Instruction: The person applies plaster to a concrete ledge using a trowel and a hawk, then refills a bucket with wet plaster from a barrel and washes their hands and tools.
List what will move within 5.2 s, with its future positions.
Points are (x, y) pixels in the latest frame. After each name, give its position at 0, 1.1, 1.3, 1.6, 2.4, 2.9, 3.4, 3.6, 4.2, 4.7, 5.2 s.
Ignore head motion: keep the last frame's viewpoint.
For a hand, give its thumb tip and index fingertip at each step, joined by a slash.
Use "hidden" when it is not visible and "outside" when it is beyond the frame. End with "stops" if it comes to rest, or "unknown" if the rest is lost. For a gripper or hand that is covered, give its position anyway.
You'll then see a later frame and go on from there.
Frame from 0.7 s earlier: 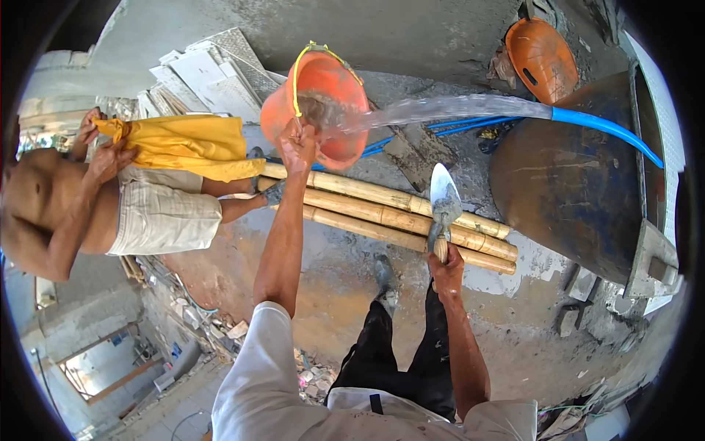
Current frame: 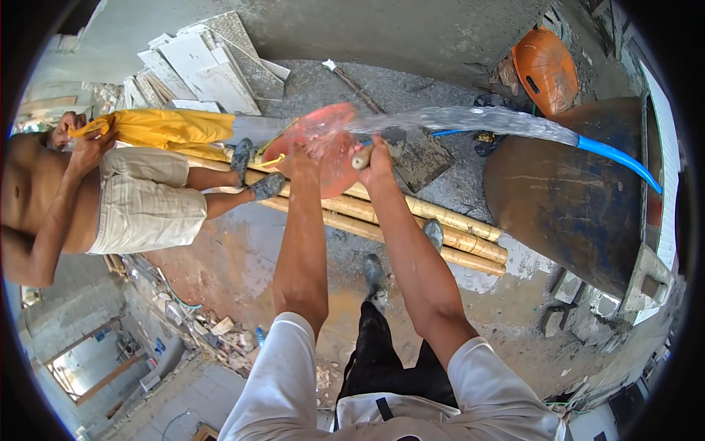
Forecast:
orange bucket with yellow handle: (314, 149) (343, 164) (328, 178) (286, 116) hidden (544, 411) (535, 409) (514, 432) (543, 416) (622, 347) (653, 293)
metal trowel with wooden handle: (362, 154) (472, 231) (485, 254) (463, 251) (539, 407) (552, 434) (534, 415) (511, 437) (537, 423) (621, 353) (653, 300)
left hand: (292, 135)/(298, 135) (337, 153)/(339, 157) (334, 155)/(332, 152) (308, 136)/(303, 133) unknown
right hand: (372, 132)/(368, 136) (456, 261)/(458, 262) (464, 285)/(468, 287) (446, 288)/(459, 277) outside/(511, 423) outside/(568, 426) (507, 436)/(513, 427) outside (522, 434)/(523, 431) (610, 372)/(612, 367) (646, 322)/(647, 318)

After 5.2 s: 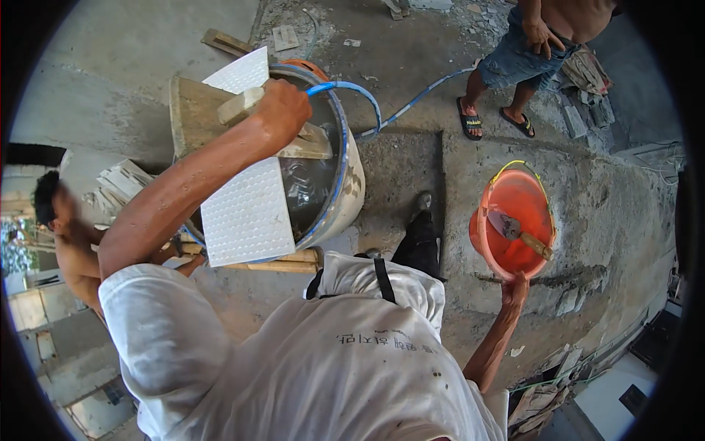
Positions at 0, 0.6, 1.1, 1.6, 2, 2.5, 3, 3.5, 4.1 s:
orange bucket with yellow handle: (512, 224) (488, 179) (461, 153) (456, 136) (446, 137) (434, 132) (432, 131) (439, 99) (462, 35)
metal trowel with wooden handle: (518, 234) (497, 180) (473, 151) (467, 138) (456, 133) (444, 126) (443, 125) (451, 91) (479, 43)
wooden plastering float: (245, 119) (280, 173) (286, 189) (293, 206) (299, 220) (298, 212) (279, 198) (217, 70) outside
left hand: (280, 118)/(281, 115) (317, 169)/(315, 160) (305, 183)/(302, 182) (297, 191)/(296, 186) (317, 179)/(315, 182) (319, 168)/(317, 171) (306, 156)/(303, 161) (170, 63)/(187, 31) outside
right hand: (518, 269)/(521, 262) (511, 208)/(513, 200) (496, 177)/(495, 168) (487, 162)/(487, 154) (479, 151)/(479, 142) (469, 144)/(467, 136) (467, 143)/(466, 135) (478, 114)/(476, 107) (483, 54)/(483, 55)

